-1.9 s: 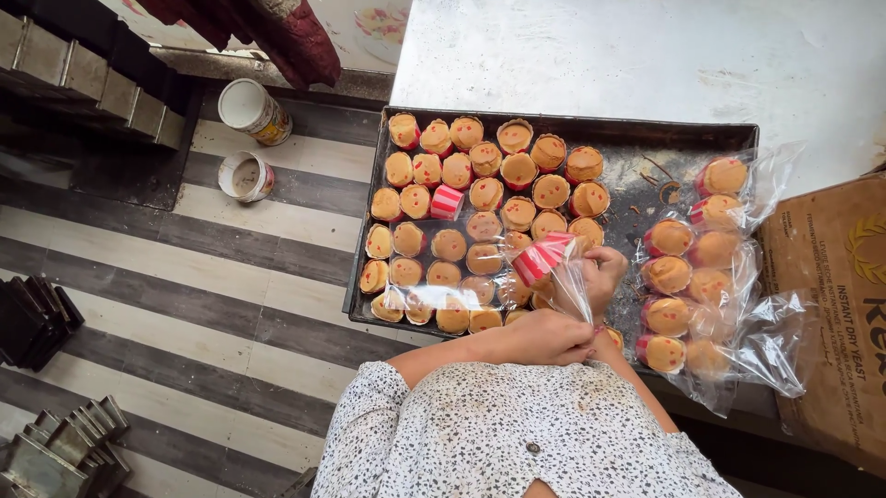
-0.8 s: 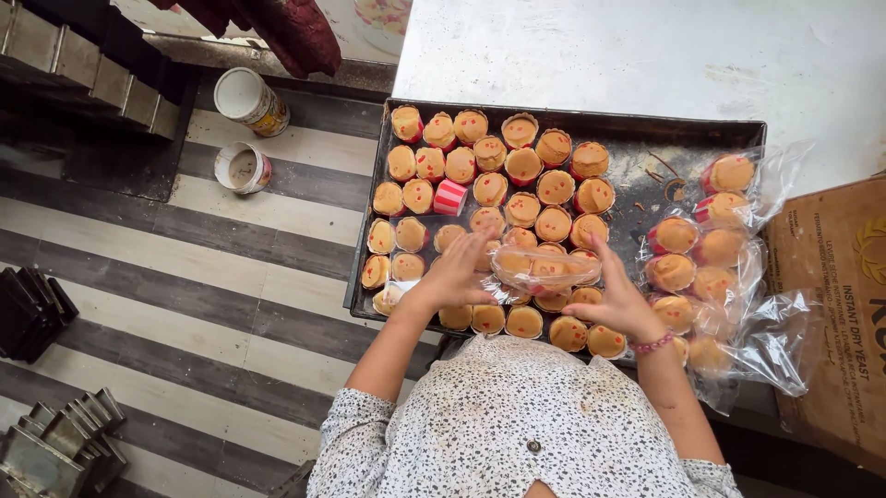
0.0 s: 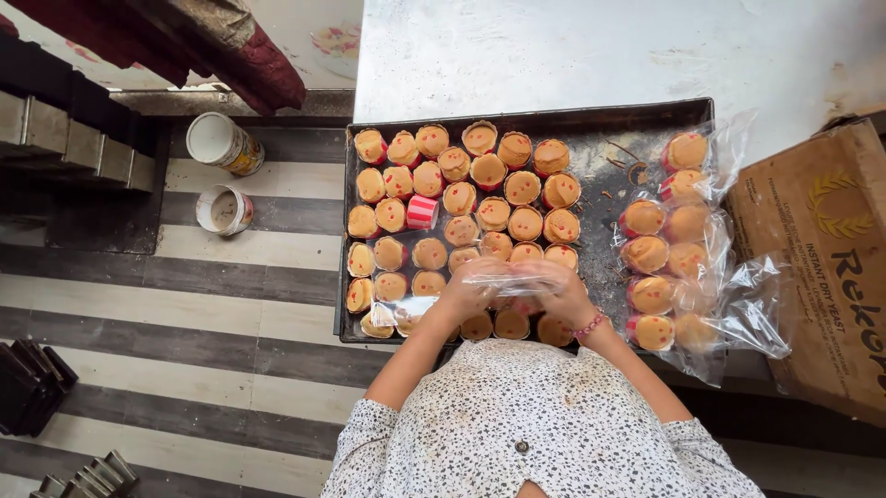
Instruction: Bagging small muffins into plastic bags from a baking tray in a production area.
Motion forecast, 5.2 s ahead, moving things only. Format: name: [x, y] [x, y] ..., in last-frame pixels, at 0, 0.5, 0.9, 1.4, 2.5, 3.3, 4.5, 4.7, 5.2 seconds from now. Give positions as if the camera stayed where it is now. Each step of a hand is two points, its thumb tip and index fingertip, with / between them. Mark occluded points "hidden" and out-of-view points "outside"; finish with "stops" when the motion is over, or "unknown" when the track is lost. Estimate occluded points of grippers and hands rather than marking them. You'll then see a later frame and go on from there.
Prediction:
clear plastic bag holding two muffins: [514, 281] [651, 153] [679, 147] [666, 160] stops
clear plastic bag: [422, 284] [422, 284] [422, 284] [392, 300] [415, 287] [326, 294] [454, 311] [453, 317] [483, 307]
left hand: [504, 287]/[511, 276] [467, 284]/[459, 260] [459, 306]/[447, 277] [401, 293]/[368, 267] [397, 282]/[401, 279] [342, 295]/[352, 306] [491, 309]/[469, 309] [483, 289]/[466, 301] [484, 283]/[488, 295]
right hand: [524, 281]/[512, 269] [658, 168]/[662, 143] [671, 179]/[704, 153] [551, 269]/[556, 257] [555, 263]/[550, 254] [581, 241]/[593, 221] [526, 291]/[533, 294] [528, 286]/[534, 281] [562, 271]/[558, 262]

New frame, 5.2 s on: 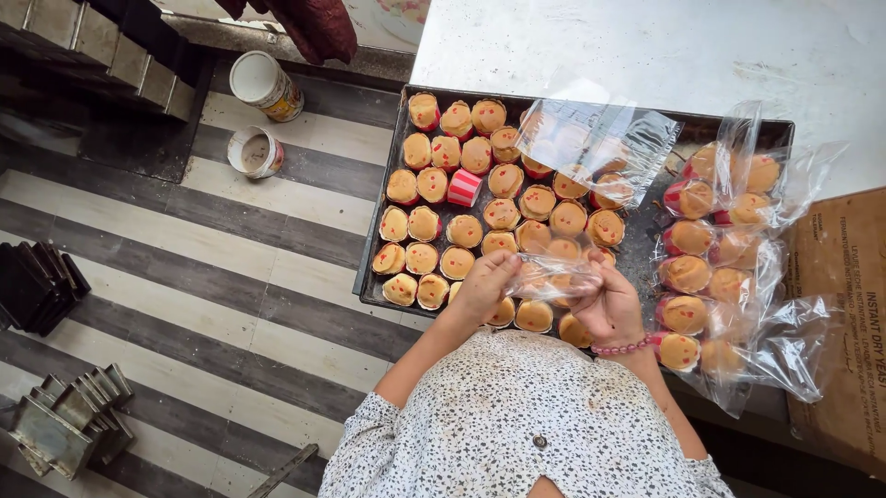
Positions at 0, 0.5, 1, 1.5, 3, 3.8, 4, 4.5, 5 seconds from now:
clear plastic bag: [554, 274] [552, 261] [510, 260] [482, 262] [551, 247] [590, 243] [580, 261] [668, 286] [661, 282]
muffin in red striped cup: [599, 259] [599, 259] [599, 259] [599, 259] [563, 257] [614, 230] [584, 232] [658, 251] [646, 264]
muffin in red striped cup: [603, 298] [603, 298] [603, 298] [603, 298] [552, 302] [581, 256] [554, 257] [643, 287] [643, 300]
left hand: [519, 261]/[520, 274] [538, 293]/[541, 300] [497, 272]/[507, 273] [472, 271]/[481, 273] [577, 287]/[576, 281] [582, 316]/[576, 305] [607, 363]/[605, 350] [529, 295]/[533, 278] [511, 298]/[508, 280]
right hand: [600, 263]/[597, 253] [550, 289]/[535, 263] [561, 314]/[545, 297] [612, 286]/[610, 283] [569, 288]/[571, 280] [600, 256]/[613, 256] [578, 259]/[588, 251] [661, 274]/[665, 261] [662, 257]/[655, 251]

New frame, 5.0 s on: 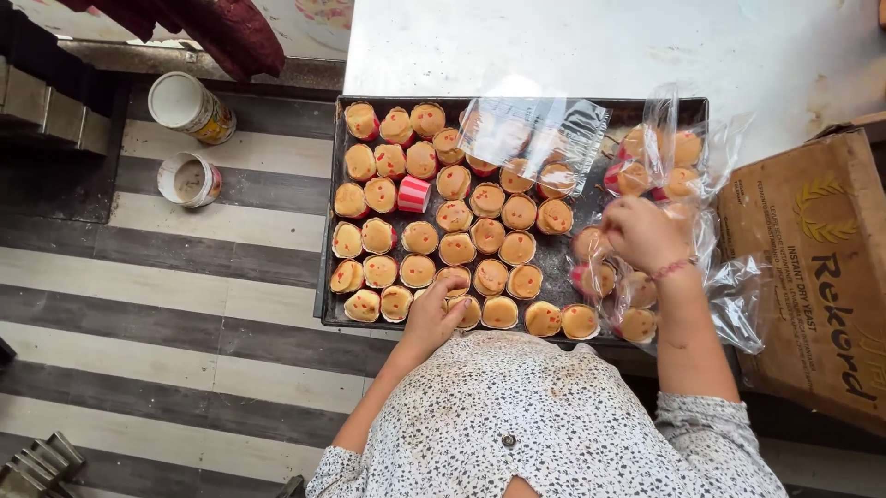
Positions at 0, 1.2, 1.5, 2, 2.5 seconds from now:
clear plastic bag: [533, 140] [517, 272] [502, 274] [494, 276] [504, 287]
left hand: [468, 302]/[462, 284] [446, 276]/[449, 276] [433, 258]/[435, 264] [501, 271]/[473, 282] [501, 278]/[475, 288]
right hand: [604, 236]/[597, 231] [594, 227]/[591, 224] [586, 234]/[593, 211] [498, 301]/[499, 282] [521, 276]/[530, 256]

